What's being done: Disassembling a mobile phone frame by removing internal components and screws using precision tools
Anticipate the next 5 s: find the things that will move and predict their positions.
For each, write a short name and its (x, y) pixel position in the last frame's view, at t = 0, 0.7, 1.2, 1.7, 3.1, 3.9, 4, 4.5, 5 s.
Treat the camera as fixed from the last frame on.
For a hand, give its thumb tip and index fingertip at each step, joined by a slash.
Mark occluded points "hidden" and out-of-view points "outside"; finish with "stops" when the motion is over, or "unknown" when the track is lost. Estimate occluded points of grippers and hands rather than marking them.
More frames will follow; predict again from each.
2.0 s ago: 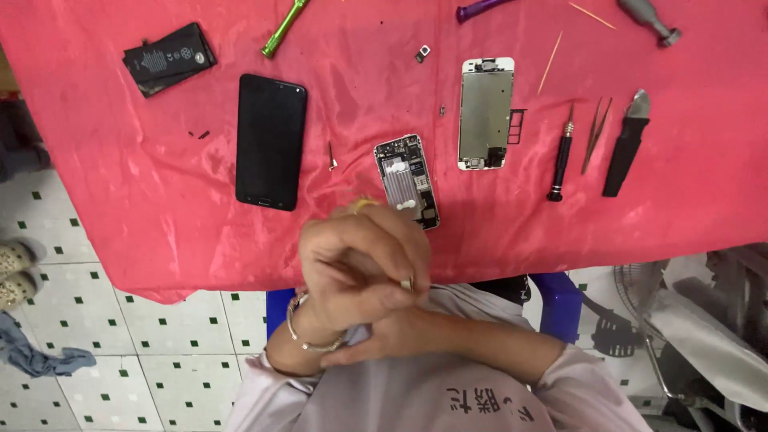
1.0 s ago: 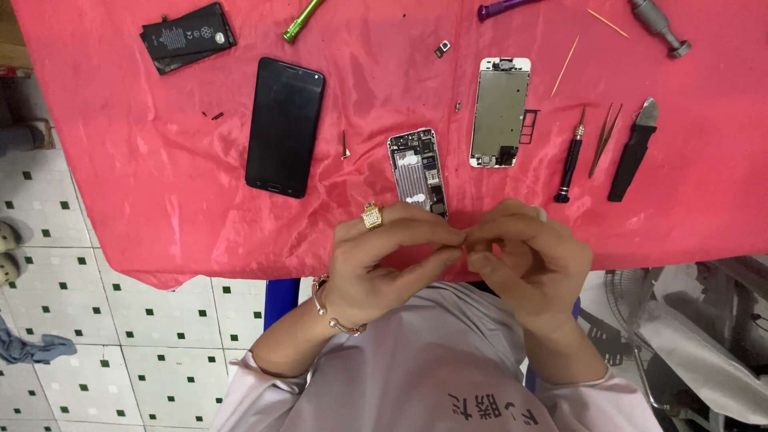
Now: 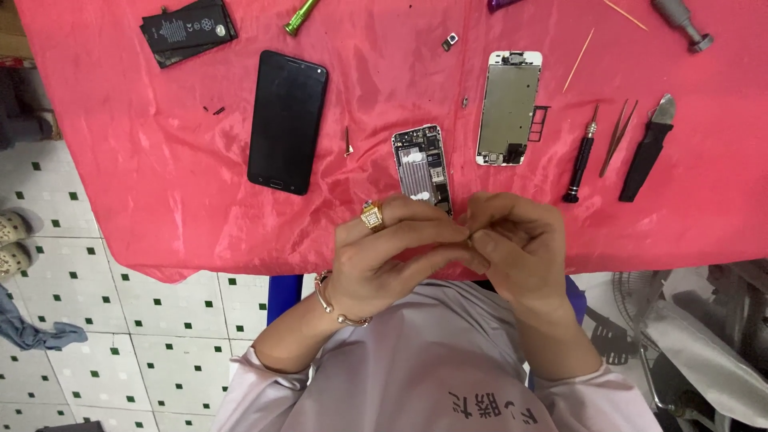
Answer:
opened phone frame with logic board: (421, 173) (421, 173) (421, 173) (418, 172) (450, 229) (451, 229) (452, 229) (450, 234) (448, 247)
tiny metal phone component: (469, 239) (472, 231) (463, 220) (442, 172) hidden hidden hidden hidden hidden
left hand: (461, 244)/(460, 234) (463, 234)/(460, 221) (451, 226)/(451, 214) (411, 164)/(392, 124) (426, 219)/(439, 197) (429, 220)/(439, 196) (428, 219)/(441, 197) (425, 218)/(438, 197) (416, 211)/(432, 196)
right hand: (471, 231)/(469, 230) (470, 225)/(457, 225) (469, 212)/(473, 211) (448, 173)/(449, 174) (455, 193)/(460, 198) (460, 193)/(463, 198) (459, 193)/(463, 198) (454, 199)/(461, 202) (464, 220)/(468, 195)

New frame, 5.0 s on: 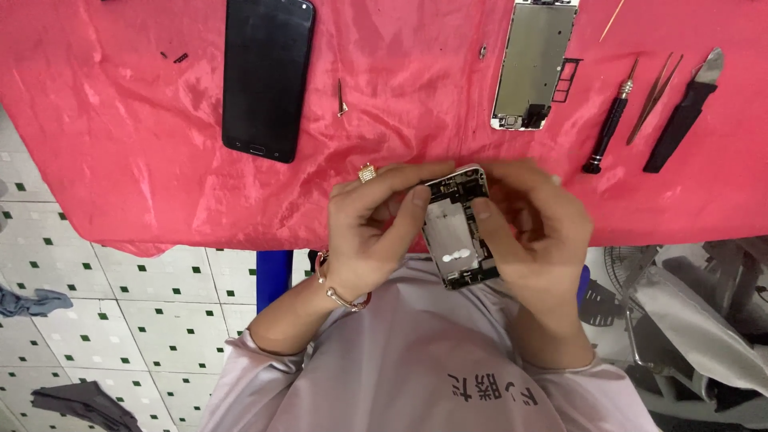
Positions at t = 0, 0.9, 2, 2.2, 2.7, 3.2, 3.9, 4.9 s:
opened phone frame with logic board: (460, 228) (452, 236) (454, 220) (446, 205) (429, 164) (430, 154) stops
left hand: (425, 187)/(445, 169) (450, 192)/(454, 180) (436, 172)/(446, 146) (413, 168)/(422, 141) (397, 124)/(406, 104) (404, 109)/(412, 90) (396, 96)/(408, 83) (387, 96)/(398, 82)
right hand: (480, 198)/(487, 168) (472, 208)/(482, 183) (470, 191)/(480, 165) (464, 174)/(474, 146) (450, 162)/(461, 131) (605, 124)/(643, 97) (644, 110)/(635, 97) (593, 105)/(603, 95)

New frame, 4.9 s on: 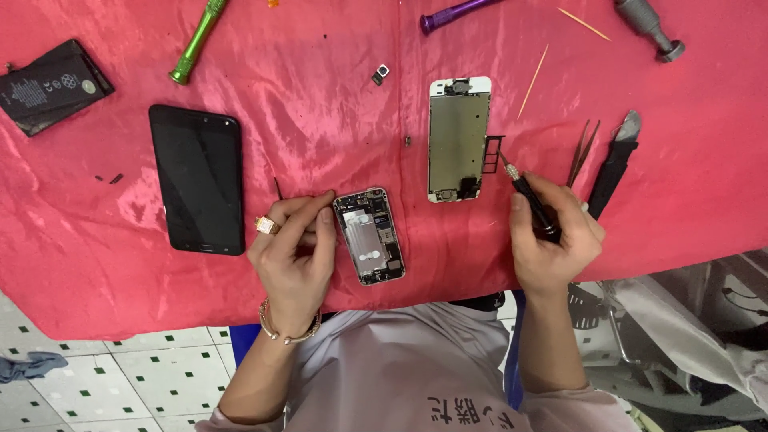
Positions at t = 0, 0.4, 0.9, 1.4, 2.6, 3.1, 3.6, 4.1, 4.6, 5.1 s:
black precision screwdriver: (530, 200) (517, 192) (516, 194) (524, 213) (478, 311) (478, 316) (472, 304) (471, 310) (475, 320) (476, 327)
left hand: (321, 208)/(328, 196) (321, 207)/(329, 195) (322, 205)/(330, 196) (320, 214)/(327, 201) (395, 306)/(410, 302) (402, 323)/(409, 317) (404, 328)/(409, 323) (397, 336)/(403, 330) (399, 343)/(407, 334) (401, 346)/(406, 339)
right hand: (517, 191)/(524, 182) (499, 178)/(508, 172) (500, 174)/(508, 170) (502, 198)/(510, 190) (446, 330)/(455, 317) (457, 332)/(462, 322) (450, 333)/(452, 308) (443, 340)/(450, 319) (447, 350)/(455, 331) (453, 351)/(456, 337)

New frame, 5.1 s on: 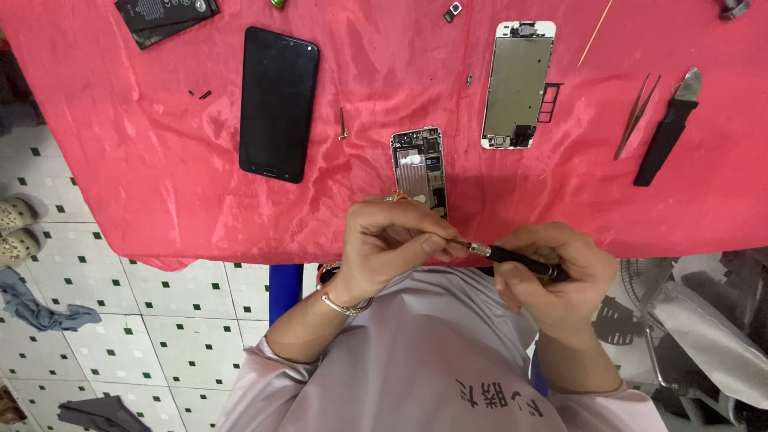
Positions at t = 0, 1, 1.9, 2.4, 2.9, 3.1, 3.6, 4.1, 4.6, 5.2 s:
black precision screwdriver: (516, 260) (500, 247) (503, 202) (479, 173) (475, 171) (473, 170) (471, 166) (472, 168) (471, 167) (437, 151)
left hand: (448, 241)/(453, 233) (433, 226)/(436, 218) (393, 162)/(395, 151) (402, 137)/(408, 134) (403, 134)/(408, 132) (400, 134)/(409, 133) (402, 133)/(409, 133) (405, 138)/(411, 132) stops
right hand: (496, 260)/(501, 244) (484, 246)/(488, 236) (487, 197)/(493, 187) (471, 171)/(471, 160) (467, 169)/(465, 156) (465, 168)/(463, 154) (464, 164)/(462, 151) (463, 165)/(460, 151) (462, 164)/(460, 151) (429, 155)/(465, 159)

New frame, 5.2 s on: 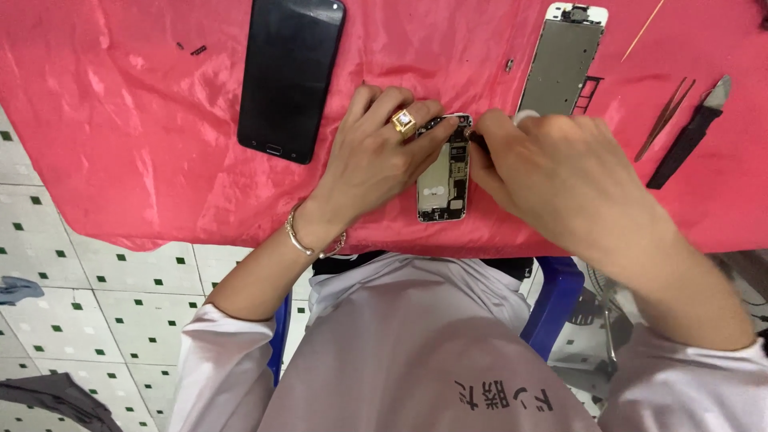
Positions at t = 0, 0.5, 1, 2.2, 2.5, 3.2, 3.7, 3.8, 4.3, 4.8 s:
black precision screwdriver: (481, 142) (492, 136) (545, 186) (578, 248) (581, 248) (584, 262) (579, 286) (580, 287) (583, 288) (579, 265)
left hand: (445, 130)/(453, 118) (440, 131)/(444, 123) (459, 165)/(468, 140) (471, 209)/(479, 203) (471, 212)/(481, 203) (484, 229)/(495, 222) (494, 253)/(502, 245) (495, 253)/(502, 246) (497, 257)/(503, 246) (488, 253)/(497, 239)
right hand: (472, 146)/(512, 153) (472, 134)/(496, 130) (522, 172)/(525, 170) (547, 238)/(565, 225) (558, 236)/(565, 225) (554, 253)/(574, 245) (565, 272)/(581, 274) (567, 274)/(584, 280) (573, 271)/(587, 276) (547, 266)/(573, 251)

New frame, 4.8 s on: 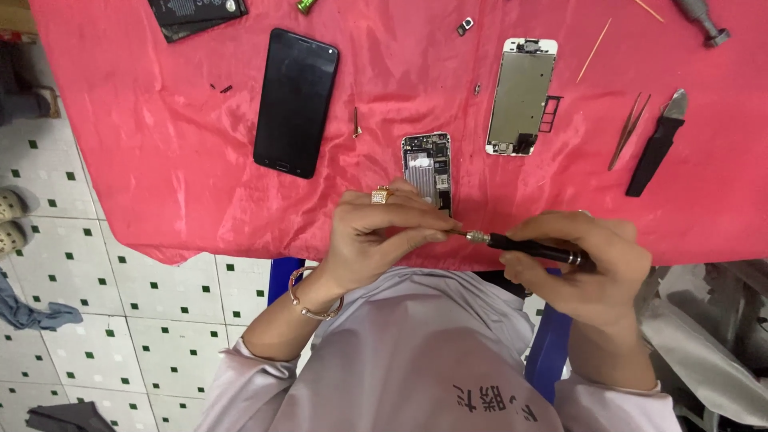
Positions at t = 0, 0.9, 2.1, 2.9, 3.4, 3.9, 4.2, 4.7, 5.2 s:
black precision screwdriver: (526, 247) (504, 166) (484, 156) (461, 151) (467, 146) (499, 179) (509, 193) (528, 230) (526, 233)
left hand: (443, 236)/(449, 223) (416, 143)/(426, 139) (416, 136)/(426, 131) (417, 144)/(422, 135) (414, 147)/(419, 138) (424, 171)/(429, 159) (430, 179)/(434, 171) (427, 195)/(433, 193) (431, 202)/(435, 199)
right hand: (499, 250)/(520, 234) (486, 164)/(493, 157) (471, 151)/(473, 146) (448, 150)/(462, 141) (454, 146)/(460, 139) (477, 178)/(485, 174) (484, 191)/(493, 186) (494, 219)/(513, 215) (493, 225)/(512, 217)

